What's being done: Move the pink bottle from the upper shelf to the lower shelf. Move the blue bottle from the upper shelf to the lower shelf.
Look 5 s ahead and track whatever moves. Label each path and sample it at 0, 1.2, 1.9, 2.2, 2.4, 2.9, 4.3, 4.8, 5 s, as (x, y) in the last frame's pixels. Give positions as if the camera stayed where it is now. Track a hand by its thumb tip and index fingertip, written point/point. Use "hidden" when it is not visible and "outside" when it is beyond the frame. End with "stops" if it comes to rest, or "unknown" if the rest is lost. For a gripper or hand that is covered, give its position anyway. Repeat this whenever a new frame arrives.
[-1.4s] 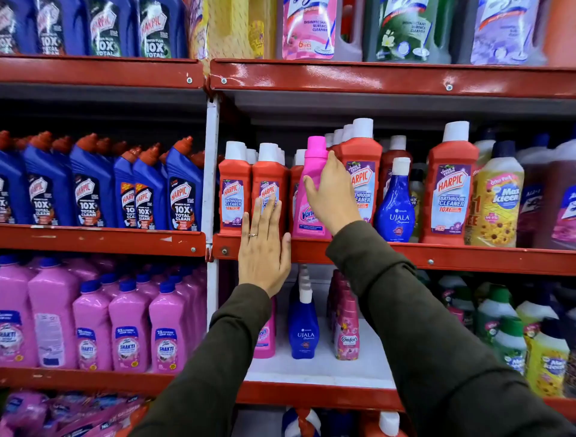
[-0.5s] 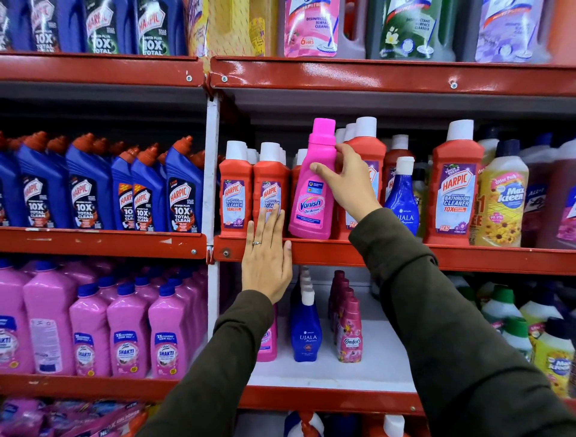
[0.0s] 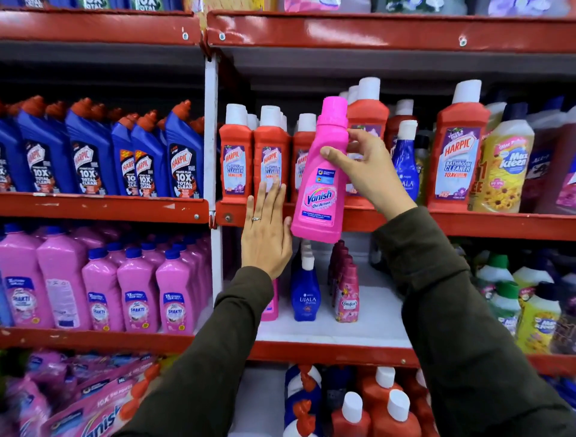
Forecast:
pink Vanish bottle: (323, 173) (264, 286) (264, 287) (272, 285) stops
blue Ujala bottle: (405, 168) (405, 168) (405, 168) (405, 168) (405, 168) (399, 169) (354, 267) (314, 306) (309, 305)
left hand: (284, 218)/(279, 186) (267, 325)/(252, 297) (268, 324)/(254, 295) (292, 290)/(281, 259) (316, 252)/(307, 220) (329, 215)/(318, 187) (306, 286)/(299, 256) (299, 331)/(287, 305) (298, 331)/(286, 304)
right hand: (323, 149)/(336, 136) (266, 286)/(274, 265) (267, 286)/(277, 259) (307, 260)/(309, 252) (344, 232)/(346, 224) (403, 169)/(421, 146) (358, 258)/(364, 240) (314, 305)/(321, 287) (310, 305)/(314, 286)

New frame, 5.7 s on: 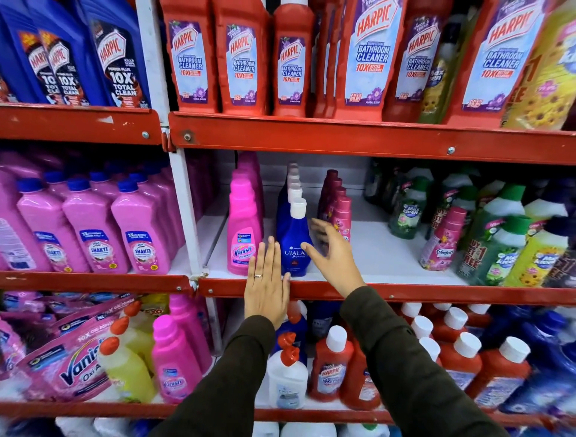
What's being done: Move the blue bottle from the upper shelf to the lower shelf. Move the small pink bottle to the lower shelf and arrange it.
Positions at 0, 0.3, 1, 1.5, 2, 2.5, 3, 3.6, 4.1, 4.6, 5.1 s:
small pink Comfort bottle: (442, 241) (442, 241) (444, 236) (393, 239) (344, 246) stops
left hand: (283, 272)/(270, 245) (283, 273)/(271, 246) (283, 272)/(271, 246) (282, 273)/(269, 246) (282, 273)/(271, 246) (294, 274)/(280, 242) (325, 236)/(329, 245) (321, 235)/(322, 237) (272, 236)/(282, 234) (273, 238)/(278, 237) (223, 238)/(235, 236)
right hand: (304, 244)/(312, 221) (367, 235)/(377, 217) (438, 232)/(460, 221) (392, 223)/(411, 215) (338, 233)/(354, 221) (361, 228)/(372, 221) (375, 234)/(350, 238) unknown

